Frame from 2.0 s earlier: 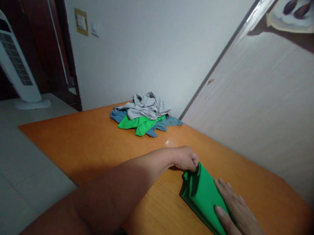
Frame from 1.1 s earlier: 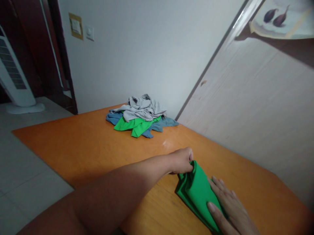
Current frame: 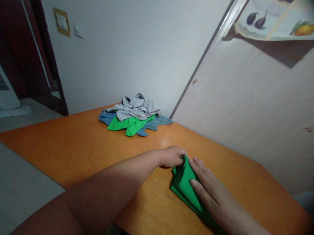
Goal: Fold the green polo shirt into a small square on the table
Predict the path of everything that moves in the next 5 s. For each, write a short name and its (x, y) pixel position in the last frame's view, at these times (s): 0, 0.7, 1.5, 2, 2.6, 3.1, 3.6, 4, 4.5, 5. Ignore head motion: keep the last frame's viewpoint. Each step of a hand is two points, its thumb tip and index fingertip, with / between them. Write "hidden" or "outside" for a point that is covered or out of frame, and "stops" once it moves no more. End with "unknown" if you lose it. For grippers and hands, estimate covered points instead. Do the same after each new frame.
folded green polo shirt: (191, 189) (193, 188) (203, 197) (212, 198) (204, 190) (203, 190) (198, 186) (200, 186) (195, 183) (200, 186)
left hand: (182, 164)/(188, 164) (179, 158)/(183, 158) (210, 174)/(204, 164) (220, 196)/(210, 172) (202, 196)/(202, 172) (198, 191)/(202, 171) unknown
right hand: (194, 185)/(191, 163) (184, 193)/(185, 166) (207, 178)/(199, 163) (237, 176)/(223, 171) (232, 179)/(216, 173) (223, 188)/(221, 189) (217, 188)/(219, 192) (217, 186)/(218, 191) (216, 183)/(213, 176) (216, 184)/(213, 185)

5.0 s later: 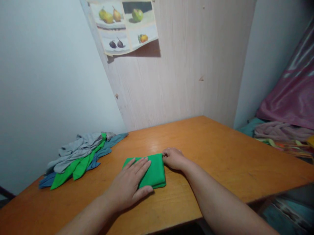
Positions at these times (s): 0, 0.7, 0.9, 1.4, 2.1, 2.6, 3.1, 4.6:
folded green polo shirt: (147, 172) (145, 172) (144, 172) (143, 172) (143, 174) (146, 176) (147, 174) (144, 177)
left hand: (150, 189)/(152, 163) (148, 187)/(155, 169) (151, 187)/(156, 169) (153, 192)/(157, 170) (157, 202)/(157, 169) (135, 162)/(141, 154) (147, 176)/(146, 160) (140, 170)/(141, 159)
right hand: (164, 159)/(164, 162) (164, 160)/(164, 162) (164, 160)/(164, 162) (164, 158)/(164, 161) (153, 162)/(153, 154) (154, 159)/(153, 149) (153, 185)/(152, 158) (139, 172)/(149, 157)

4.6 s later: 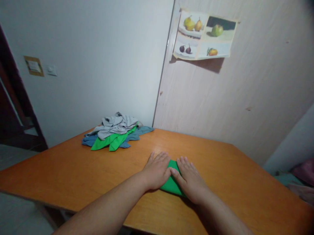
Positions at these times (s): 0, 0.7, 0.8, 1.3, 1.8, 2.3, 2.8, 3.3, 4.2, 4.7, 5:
folded green polo shirt: (171, 178) (169, 177) (169, 177) (173, 177) (179, 174) (178, 174) (172, 167) (177, 160) (172, 170) (173, 173) (172, 174)
left hand: (172, 169)/(171, 159) (170, 168)/(170, 159) (170, 168)/(170, 159) (171, 169)/(174, 162) (182, 194)/(189, 176) (178, 197)/(189, 179) (180, 188)/(185, 166) (176, 162)/(175, 147) (170, 153)/(168, 146) (169, 150)/(171, 147) (169, 149)/(171, 147)
right hand: (171, 171)/(177, 160) (170, 171)/(174, 161) (170, 171)/(174, 161) (174, 169)/(175, 160) (207, 182)/(201, 180) (197, 197)/(201, 203) (193, 183)/(194, 190) (192, 167)/(197, 150) (179, 167)/(177, 154) (184, 166)/(178, 152) (184, 157)/(178, 154)

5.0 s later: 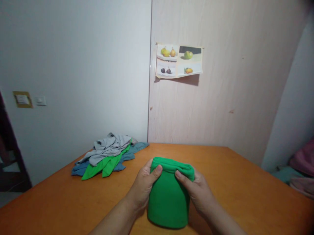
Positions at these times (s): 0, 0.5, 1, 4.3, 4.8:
folded green polo shirt: (169, 194) (165, 184) (164, 178) (180, 186) (180, 186)
left hand: (162, 167)/(165, 163) (154, 158)/(157, 158) (152, 158)/(153, 159) unknown
right hand: (177, 173)/(173, 169) (172, 190)/(164, 180) (176, 182)/(175, 177) (200, 162)/(198, 160) (198, 163)/(197, 162)

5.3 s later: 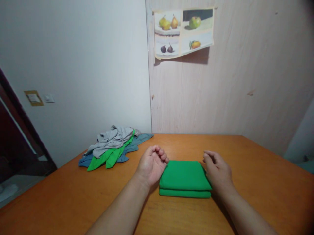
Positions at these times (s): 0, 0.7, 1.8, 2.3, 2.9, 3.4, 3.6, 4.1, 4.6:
left hand: (158, 147)/(157, 150) (153, 140)/(155, 158) (157, 145)/(156, 154) (159, 150)/(157, 156) (160, 168)/(158, 169) unknown
right hand: (205, 156)/(204, 153) (207, 154)/(205, 152) (207, 153)/(205, 155) (195, 170)/(191, 163) (180, 189)/(175, 175) (184, 181)/(179, 171) (184, 188)/(175, 172) (186, 189)/(172, 179) (187, 188)/(172, 179)

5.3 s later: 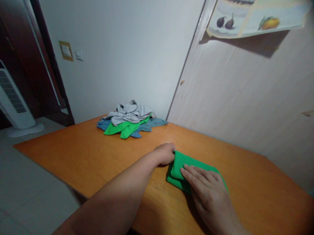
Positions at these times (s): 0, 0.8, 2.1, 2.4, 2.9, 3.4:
left hand: (174, 158)/(174, 156) (176, 149)/(175, 148) (198, 159)/(200, 153) (199, 170)/(197, 158) (204, 184)/(196, 160) (207, 195)/(197, 162)
right hand: (196, 185)/(181, 172) (188, 190)/(177, 179) (193, 191)/(182, 184) (238, 166)/(230, 177) (247, 162)/(237, 170) (227, 162)/(215, 162)

